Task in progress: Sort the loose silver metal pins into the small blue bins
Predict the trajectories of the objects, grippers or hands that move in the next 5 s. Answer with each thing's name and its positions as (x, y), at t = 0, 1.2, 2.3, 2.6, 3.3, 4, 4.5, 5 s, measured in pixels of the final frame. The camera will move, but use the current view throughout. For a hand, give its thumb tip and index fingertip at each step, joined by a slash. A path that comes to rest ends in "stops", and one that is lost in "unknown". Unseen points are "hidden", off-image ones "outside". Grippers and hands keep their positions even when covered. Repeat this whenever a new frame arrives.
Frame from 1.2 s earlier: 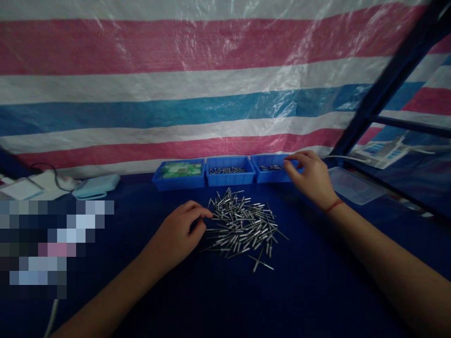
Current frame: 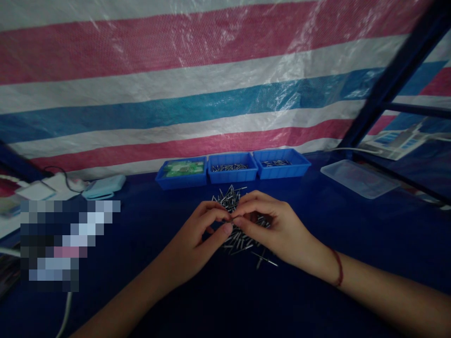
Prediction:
silver metal pin: (231, 221) (224, 222) (271, 163) hidden hidden hidden hidden hidden
silver metal pin: hidden hidden hidden hidden hidden (227, 230) (222, 218) (231, 221)
left hand: (230, 224)/(235, 223) (224, 222)/(223, 223) (227, 228)/(229, 223) (225, 229)/(226, 230) (220, 234)/(219, 232) (225, 226)/(225, 227) (222, 220)/(227, 214) (223, 222)/(227, 219)
right hand: (236, 220)/(232, 219) (232, 224)/(227, 225) (278, 161)/(278, 158) (267, 174)/(263, 171) (240, 223)/(232, 220) (233, 233)/(230, 234) (234, 217)/(236, 231) (233, 223)/(232, 233)

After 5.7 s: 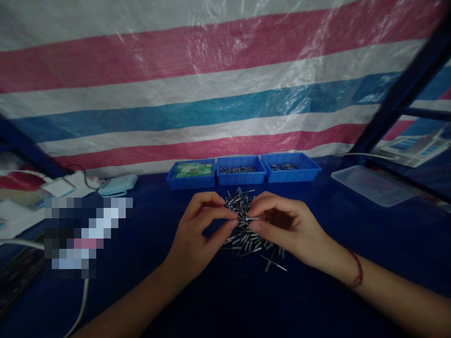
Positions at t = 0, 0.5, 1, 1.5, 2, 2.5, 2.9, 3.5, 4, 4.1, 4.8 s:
silver metal pin: (246, 219) (260, 196) (286, 166) hidden hidden hidden hidden hidden hidden hidden hidden
silver metal pin: hidden hidden hidden hidden (242, 221) (245, 221) (243, 224) (235, 221) (262, 173) (278, 159) hidden
left hand: (231, 219)/(236, 217) (228, 218)/(233, 205) (226, 221)/(228, 220) (235, 228)/(240, 227) (236, 222)/(236, 223) (242, 231)/(246, 230) (243, 230)/(247, 230) (235, 223)/(236, 221) (239, 227)/(237, 202) (241, 231)/(240, 208) (231, 244)/(227, 233)
right hand: (250, 227)/(249, 220) (271, 192)/(273, 195) (291, 165)/(290, 162) (255, 214)/(247, 211) (247, 221)/(248, 225) (250, 225)/(248, 224) (250, 226)/(247, 226) (250, 222)/(244, 222) (274, 177)/(268, 179) (284, 166)/(279, 168) (272, 184)/(267, 179)

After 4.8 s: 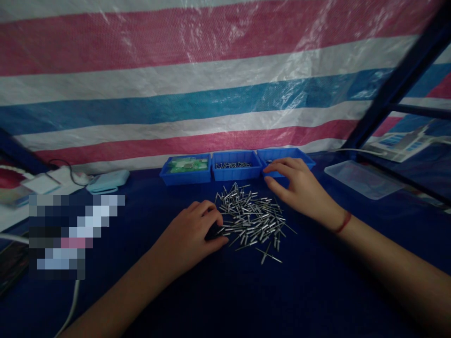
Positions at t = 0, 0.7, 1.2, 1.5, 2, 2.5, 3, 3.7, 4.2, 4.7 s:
silver metal pin: hidden hidden (230, 226) (239, 225) (241, 214) (239, 218) (233, 219) (278, 159) hidden hidden
silver metal pin: hidden hidden hidden hidden hidden hidden hidden hidden (233, 230) (238, 215)
left hand: (226, 238)/(222, 228) (222, 234)/(221, 234) (225, 226)/(226, 227) (233, 224)/(240, 222) (233, 223)/(239, 220) (239, 226)/(244, 224) (232, 220)/(232, 218) (233, 223)/(236, 219) (227, 233)/(227, 233) (233, 215)/(237, 217)
right hand: (267, 178)/(263, 174) (252, 203)/(246, 200) (249, 213)/(241, 209) (237, 237)/(229, 236) (246, 214)/(244, 212) (246, 220)/(244, 219) (243, 221)/(238, 222) (286, 154)/(285, 153) (266, 180)/(261, 176) (237, 228)/(230, 221)

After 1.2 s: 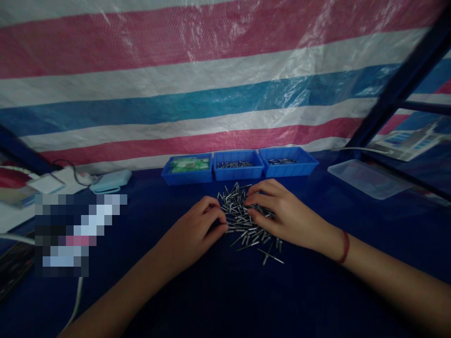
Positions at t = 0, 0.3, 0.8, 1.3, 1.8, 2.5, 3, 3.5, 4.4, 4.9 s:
silver metal pin: (231, 226) (240, 225) (243, 215) (241, 219) (234, 220) (280, 159) hidden hidden hidden hidden
silver metal pin: hidden hidden hidden hidden hidden hidden (235, 230) (239, 215) (241, 214) (239, 216)
left hand: (226, 226)/(227, 227) (234, 224)/(241, 223) (235, 223)/(240, 220) (241, 226)/(246, 224) (234, 220)/(234, 219) (234, 223)/(237, 220) (228, 233)/(228, 233) (234, 215)/(238, 217) (237, 221)/(239, 224) (237, 221)/(239, 220)
right hand: (250, 213)/(243, 209) (239, 238)/(230, 237) (247, 214)/(245, 212) (247, 220)/(245, 219) (245, 222)/(240, 222) (288, 154)/(287, 152) (268, 179)/(263, 176) (239, 228)/(232, 222) (247, 213)/(247, 214) (246, 217)/(242, 213)

